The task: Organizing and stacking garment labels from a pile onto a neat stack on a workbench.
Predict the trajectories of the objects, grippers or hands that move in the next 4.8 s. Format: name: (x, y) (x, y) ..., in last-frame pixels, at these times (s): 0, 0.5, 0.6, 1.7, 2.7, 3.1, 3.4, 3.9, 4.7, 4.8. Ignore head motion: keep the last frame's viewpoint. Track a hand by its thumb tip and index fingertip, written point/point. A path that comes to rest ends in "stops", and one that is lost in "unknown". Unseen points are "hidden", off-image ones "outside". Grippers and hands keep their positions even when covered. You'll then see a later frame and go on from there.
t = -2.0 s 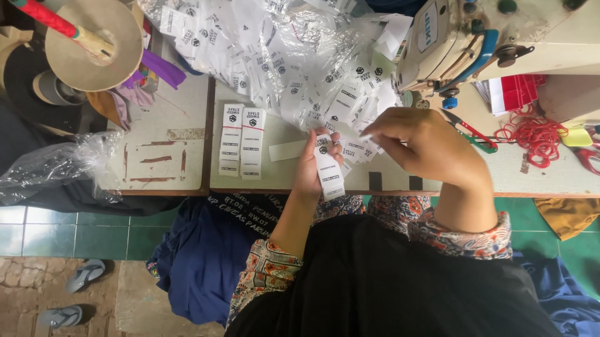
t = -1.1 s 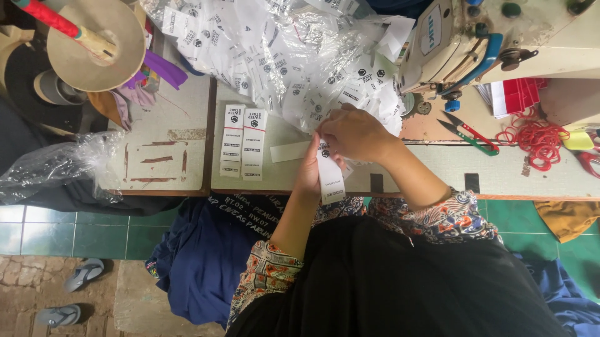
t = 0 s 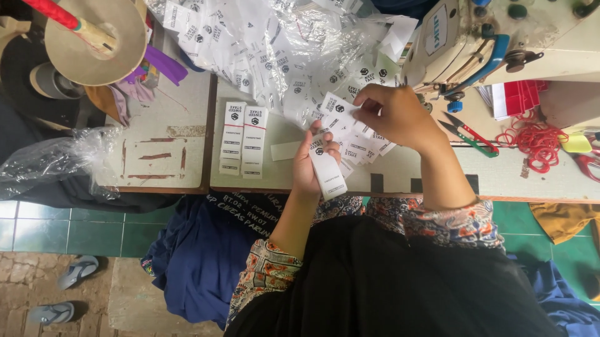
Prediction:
stack of white garment labels: (326, 169) (326, 167) (327, 166) (326, 155) (318, 164) (327, 163) stops
white garment label: (341, 110) (322, 157) (325, 158) hidden hidden hidden hidden hidden hidden hidden
white garment label: hidden hidden hidden hidden hidden (355, 109) (316, 149) (322, 159) hidden hidden
white garment label: hidden hidden hidden hidden hidden hidden hidden hidden (363, 117) (349, 167)
left hand: (307, 132)/(319, 125) (295, 130)/(312, 121) (298, 130)/(312, 124) (296, 134)/(310, 123) (299, 132)/(305, 125) (303, 130)/(313, 124) (281, 136)/(309, 121) (299, 130)/(308, 123) (306, 132)/(317, 124) (300, 130)/(321, 123)
right hand: (361, 112)/(356, 107) (326, 157)/(327, 155) (326, 157)/(326, 154) (342, 174)/(327, 163) (340, 125)/(349, 121) (353, 119)/(352, 104) (331, 162)/(324, 154) (334, 152)/(331, 146) (357, 119)/(352, 117) (352, 153)/(335, 155)

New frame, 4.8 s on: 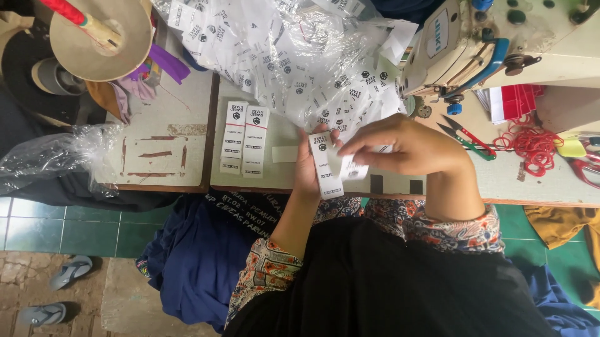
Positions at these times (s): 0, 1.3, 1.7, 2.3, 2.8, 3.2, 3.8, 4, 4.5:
white garment label: hidden hidden hidden hidden (337, 112) (326, 156) (330, 165) hidden hidden
left hand: (302, 130)/(323, 124) (312, 133)/(321, 133) (310, 133)/(322, 132) (310, 131)/(322, 130) (309, 130)/(322, 130) (296, 123)/(338, 116) (316, 130)/(325, 125) stops
right hand: (356, 152)/(339, 154) (340, 117)/(325, 115) (329, 115)/(319, 119) (328, 123)/(320, 119) (335, 100)/(332, 104) (330, 137)/(326, 122) (332, 134)/(331, 124) (362, 110)/(359, 106) (343, 111)/(336, 97)

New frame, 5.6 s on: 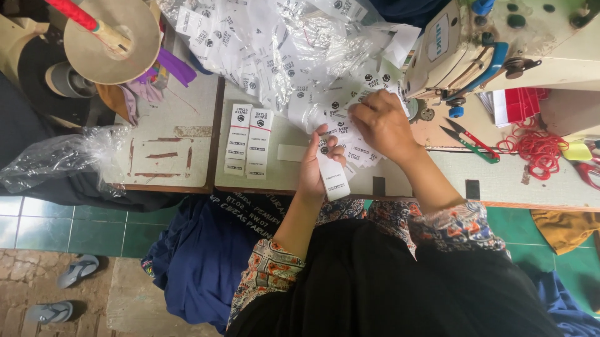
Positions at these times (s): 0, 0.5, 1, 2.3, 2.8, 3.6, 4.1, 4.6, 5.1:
white garment label: (358, 110) (329, 150) (327, 155) hidden hidden hidden hidden hidden hidden
white garment label: hidden hidden hidden hidden (345, 127) (332, 160) (332, 163) hidden hidden
left hand: (315, 135)/(325, 130) (302, 131)/(327, 123) (320, 136)/(327, 124) (310, 135)/(322, 133) (309, 134)/(325, 126) (306, 131)/(324, 124) (307, 132)/(322, 129) (310, 134)/(317, 126) (311, 137)/(320, 135)
right hand: (355, 113)/(355, 115) (341, 166)/(336, 169) (340, 156)/(333, 160) (353, 149)/(348, 140) (345, 117)/(342, 116) (323, 140)/(326, 148) (350, 187)/(340, 156) (345, 143)/(343, 140) (339, 123)/(345, 112)

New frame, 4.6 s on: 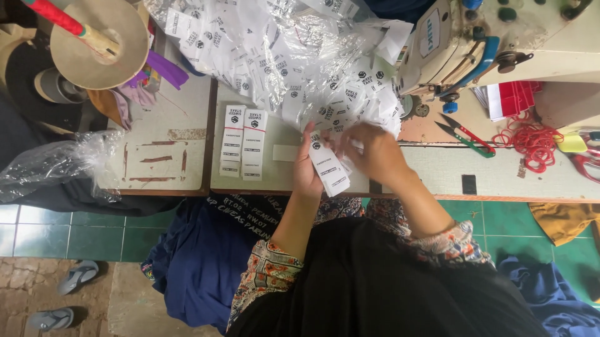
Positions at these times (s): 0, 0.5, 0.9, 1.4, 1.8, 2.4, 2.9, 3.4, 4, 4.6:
white garment label: hidden hidden (338, 124) (327, 165) (330, 167) hidden hidden hidden hidden hidden
white garment label: hidden hidden hidden hidden hidden hidden (350, 103) (328, 126) (325, 159) hidden
left hand: (306, 133)/(313, 125) (307, 135)/(316, 133) (307, 133)/(320, 130) (299, 125)/(332, 126) (314, 134)/(331, 137) (302, 133)/(321, 135) (310, 133)/(323, 135) (304, 131)/(323, 128) (304, 133)/(319, 128) (309, 133)/(319, 136)
right hand: (341, 141)/(339, 138) (334, 121)/(341, 109) (342, 121)/(344, 114) (317, 135)/(311, 140) (322, 138)/(328, 145) (340, 110)/(358, 107) (346, 102)/(351, 104) (341, 131)/(335, 120) (342, 153)/(343, 144) (353, 141)/(357, 138)

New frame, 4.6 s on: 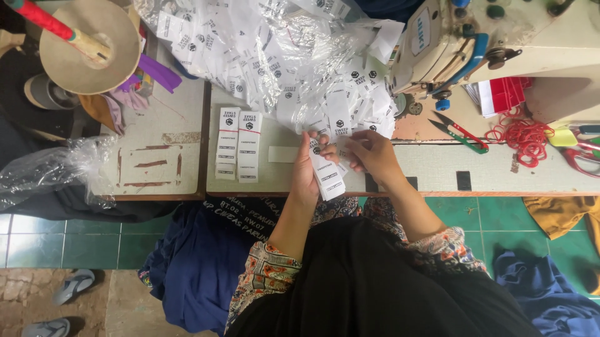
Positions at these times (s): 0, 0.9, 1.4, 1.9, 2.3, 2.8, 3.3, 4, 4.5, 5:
white garment label: (338, 117) (358, 155) (324, 166) (324, 171) hidden hidden hidden hidden hidden hidden
white garment label: hidden hidden hidden hidden hidden hidden (346, 107) (315, 139) (321, 168) (322, 169)
left hand: (305, 134)/(314, 137) (305, 134)/(319, 135) (305, 131)/(326, 132) (316, 136)/(327, 136) (316, 136)/(325, 132) (313, 136)/(319, 131) (310, 134)/(319, 132) (304, 130)/(320, 134) (307, 132)/(333, 135) (315, 136)/(326, 139)
right hand: (349, 141)/(352, 138) (365, 146)/(361, 151) (322, 138)/(315, 145) (314, 140)/(311, 145) (342, 101)/(334, 100) (336, 107)/(344, 100) (343, 104)/(345, 104) (339, 153)/(324, 162) (319, 141)/(321, 154) (312, 123)/(303, 124)

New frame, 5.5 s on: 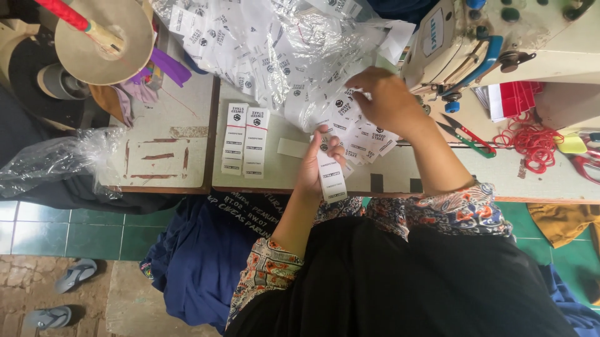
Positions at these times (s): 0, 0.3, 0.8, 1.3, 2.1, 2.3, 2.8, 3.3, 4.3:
white garment label: hidden hidden (362, 99) (330, 175) (331, 169) hidden hidden hidden hidden
white garment label: hidden hidden hidden hidden hidden hidden hidden (340, 125) (327, 157)
left hand: (318, 134)/(325, 131) (301, 127)/(317, 130) (305, 124)/(321, 127) (309, 126)/(338, 128) (318, 128)/(334, 130) (318, 129)/(332, 130) (311, 129)/(325, 132) (312, 130)/(326, 133) (311, 128)/(326, 122)
right hand: (357, 94)/(348, 87) (346, 121)/(346, 96) (360, 100)/(353, 81) (331, 143)/(309, 132) (321, 132)/(334, 144) (353, 98)/(347, 95) (356, 127)/(340, 111) (344, 131)/(339, 123) (339, 174)/(332, 169)

